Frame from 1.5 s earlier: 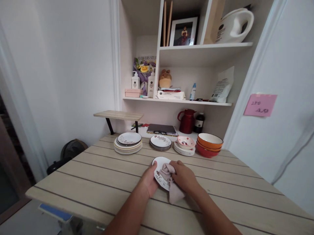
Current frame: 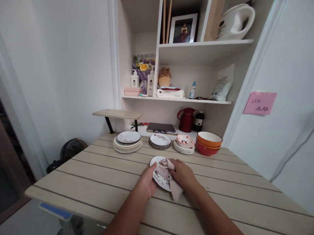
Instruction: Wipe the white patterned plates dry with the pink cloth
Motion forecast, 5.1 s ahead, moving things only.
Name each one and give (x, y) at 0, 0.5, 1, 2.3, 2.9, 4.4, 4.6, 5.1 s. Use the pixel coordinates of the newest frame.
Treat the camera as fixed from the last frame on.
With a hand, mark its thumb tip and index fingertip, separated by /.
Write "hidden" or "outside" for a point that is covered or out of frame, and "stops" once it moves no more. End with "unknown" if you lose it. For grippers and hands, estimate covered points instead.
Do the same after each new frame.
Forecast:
pink cloth: (169, 176) (165, 179) (170, 184) (166, 178) (163, 182) (164, 185) (160, 182) (163, 188)
right hand: (172, 170)/(168, 164) (166, 173)/(162, 165) (170, 177)/(167, 170) (168, 172)/(163, 161) (164, 178)/(159, 168) (170, 181)/(161, 178) (163, 176)/(155, 170) (170, 183)/(161, 178)

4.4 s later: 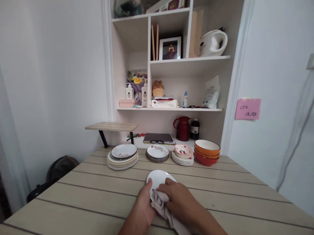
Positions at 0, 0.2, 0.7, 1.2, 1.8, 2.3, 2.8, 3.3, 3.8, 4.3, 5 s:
pink cloth: (164, 207) (159, 204) (163, 211) (168, 193) (158, 183) (164, 190) (159, 200) (172, 205) (165, 199) (164, 213) (171, 207)
right hand: (170, 201)/(160, 198) (163, 195)/(153, 189) (170, 203)/(160, 198) (173, 181)/(165, 174) (162, 186)/(156, 174) (168, 185)/(165, 179) (162, 195)/(155, 185) (171, 195)/(166, 185) (165, 187)/(158, 177) (165, 204)/(156, 193) (170, 198)/(166, 193)

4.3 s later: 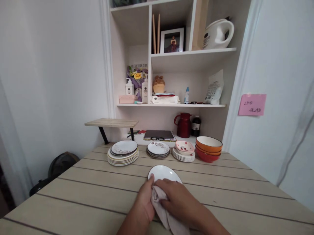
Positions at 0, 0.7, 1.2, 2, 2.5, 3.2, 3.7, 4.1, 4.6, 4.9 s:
pink cloth: (164, 209) (172, 203) (169, 194) (172, 198) (162, 203) (162, 205) (168, 197) (163, 204) (177, 205) (163, 202)
right hand: (166, 200)/(157, 190) (171, 195)/(167, 189) (170, 182)/(166, 176) (173, 186)/(169, 177) (161, 195)/(153, 183) (164, 199)/(158, 191) (168, 185)/(166, 179) (164, 198)/(157, 189) (175, 194)/(172, 188) (162, 194)/(154, 181)

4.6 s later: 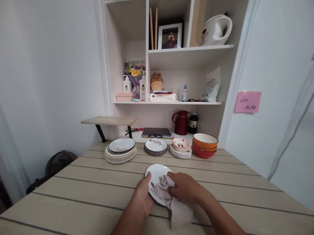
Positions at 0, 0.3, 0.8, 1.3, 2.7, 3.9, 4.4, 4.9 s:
pink cloth: (173, 200) (159, 198) (176, 200) (165, 191) (159, 201) (169, 197) (163, 192) (177, 170)
right hand: (171, 190)/(169, 184) (158, 190)/(151, 177) (176, 188)/(171, 185) (166, 182)/(159, 173) (159, 192)/(151, 184) (171, 188)/(168, 182) (162, 183)/(158, 177) (185, 164)/(179, 154)

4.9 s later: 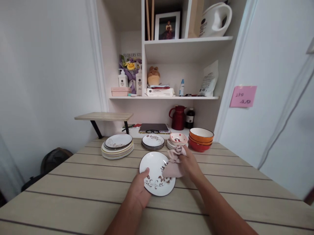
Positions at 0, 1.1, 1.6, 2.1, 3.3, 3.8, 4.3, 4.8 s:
white floral plate: (158, 174) (159, 170) (155, 170) (155, 174) (157, 177) (160, 177) stops
pink cloth: (174, 163) (179, 170) (178, 156) (157, 173) (161, 178) (159, 173) (155, 180) (169, 194)
right hand: (181, 157)/(176, 148) (169, 155)/(162, 159) (173, 154)/(174, 145) (163, 174)/(155, 170) (168, 183)/(157, 173) (160, 174)/(157, 167) (157, 178)/(153, 172) (166, 192)/(161, 185)

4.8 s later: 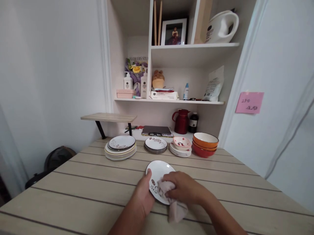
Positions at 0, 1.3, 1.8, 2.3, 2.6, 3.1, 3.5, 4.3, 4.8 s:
pink cloth: (172, 199) (174, 198) (164, 178) (159, 185) (163, 177) (157, 181) (173, 198) (170, 199) (165, 180)
right hand: (169, 196)/(164, 189) (171, 194)/(169, 190) (165, 177)/(162, 171) (159, 184)/(154, 177) (165, 176)/(164, 171) (157, 181)/(153, 171) (170, 193)/(169, 187) (167, 194)/(163, 185) (165, 180)/(164, 174)

